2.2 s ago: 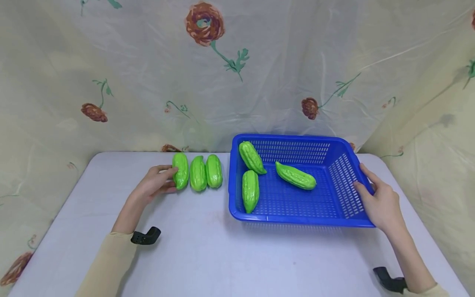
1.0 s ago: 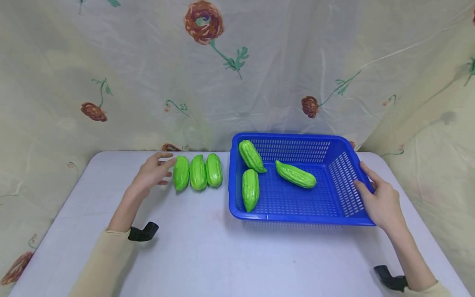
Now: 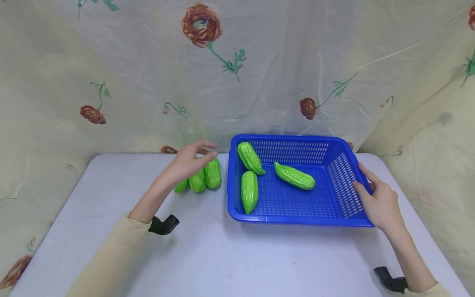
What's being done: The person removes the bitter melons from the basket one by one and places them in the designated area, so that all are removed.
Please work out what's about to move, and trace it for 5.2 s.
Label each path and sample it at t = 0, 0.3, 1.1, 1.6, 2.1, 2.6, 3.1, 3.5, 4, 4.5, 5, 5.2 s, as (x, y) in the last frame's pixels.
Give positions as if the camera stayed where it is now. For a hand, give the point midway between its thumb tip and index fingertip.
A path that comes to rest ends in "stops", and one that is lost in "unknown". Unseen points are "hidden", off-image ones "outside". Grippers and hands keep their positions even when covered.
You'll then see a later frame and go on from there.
left hand: (223, 151) (237, 151) (273, 164) (282, 167) (287, 172) (294, 173) (302, 169) (300, 171) (302, 174) (298, 168) (297, 172) (297, 173)

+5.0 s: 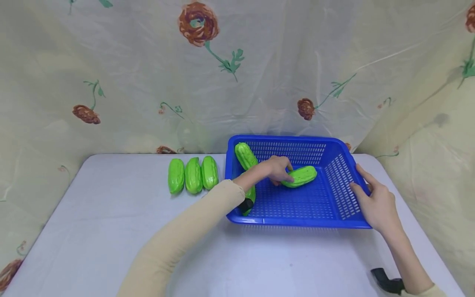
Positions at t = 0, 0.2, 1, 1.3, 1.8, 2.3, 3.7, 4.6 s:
green bitter melon: (299, 177) (299, 177) (299, 161) (268, 154) (206, 152) (160, 157) (157, 177) (159, 178)
left hand: (295, 173) (295, 174) (289, 161) (258, 156) (203, 158) (166, 162) (161, 180) (161, 180)

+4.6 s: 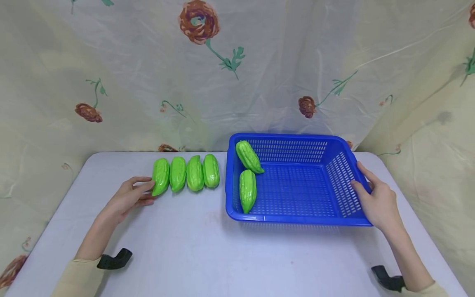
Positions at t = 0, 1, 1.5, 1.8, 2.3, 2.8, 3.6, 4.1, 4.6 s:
green bitter melon: (247, 191) (247, 191) (247, 191) (247, 191) (247, 191) (247, 191) (247, 191) (248, 191) (257, 192)
left hand: (163, 179) (171, 155) (212, 154) (234, 157) (269, 162) (287, 167) (283, 175) (270, 177) (262, 182)

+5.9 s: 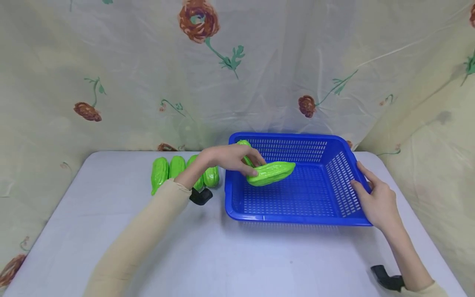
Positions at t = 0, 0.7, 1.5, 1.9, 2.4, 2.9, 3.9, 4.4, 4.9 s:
green bitter melon: (270, 173) (251, 164) (187, 158) (154, 153) (141, 161) (140, 174) stops
left hand: (265, 170) (245, 162) (190, 160) (160, 156) (147, 162) (147, 173) (146, 174) (160, 160) (187, 158)

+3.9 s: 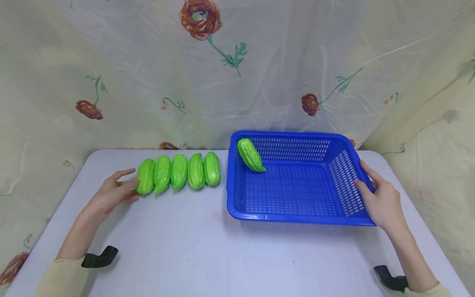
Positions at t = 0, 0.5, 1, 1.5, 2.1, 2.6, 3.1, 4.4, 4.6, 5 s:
green bitter melon: (250, 155) (250, 155) (250, 155) (250, 155) (250, 155) (250, 155) (250, 155) (260, 171) (251, 172) (250, 171)
left hand: (148, 172) (162, 158) (189, 157) (209, 152) (235, 144) (250, 138) (263, 138) (270, 159) (267, 165) (259, 163)

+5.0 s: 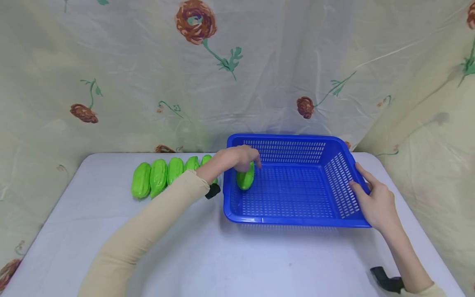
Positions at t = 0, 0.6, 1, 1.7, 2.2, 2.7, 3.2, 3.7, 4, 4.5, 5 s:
green bitter melon: (246, 174) (259, 176) (265, 170) (263, 151) (241, 151) (203, 166) (158, 169) (123, 173) (122, 180) (124, 182) (120, 184)
left hand: (256, 165) (262, 173) (267, 165) (263, 150) (242, 148) (207, 162) (162, 165) (132, 169) (130, 174) (131, 173) (124, 174)

